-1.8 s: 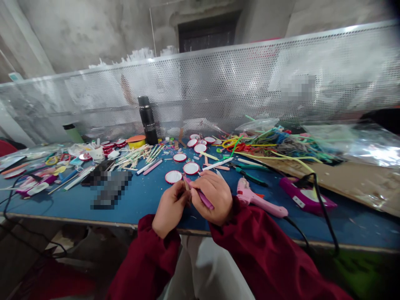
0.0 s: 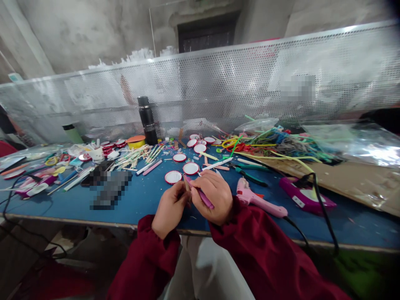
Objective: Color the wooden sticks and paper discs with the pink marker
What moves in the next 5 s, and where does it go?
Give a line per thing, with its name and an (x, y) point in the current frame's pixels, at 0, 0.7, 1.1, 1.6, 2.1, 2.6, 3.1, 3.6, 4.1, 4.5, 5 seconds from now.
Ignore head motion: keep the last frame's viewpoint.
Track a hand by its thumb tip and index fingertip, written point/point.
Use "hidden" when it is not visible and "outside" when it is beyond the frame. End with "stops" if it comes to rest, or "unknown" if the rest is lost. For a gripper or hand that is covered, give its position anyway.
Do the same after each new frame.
right hand: (195, 188)/(190, 189) (196, 187)/(192, 188) (196, 187)/(192, 189) (196, 187)/(192, 189) (195, 187)/(191, 189) (194, 189)/(187, 188) (201, 184)/(200, 190) (196, 191)/(196, 193) (194, 194)/(193, 197) stops

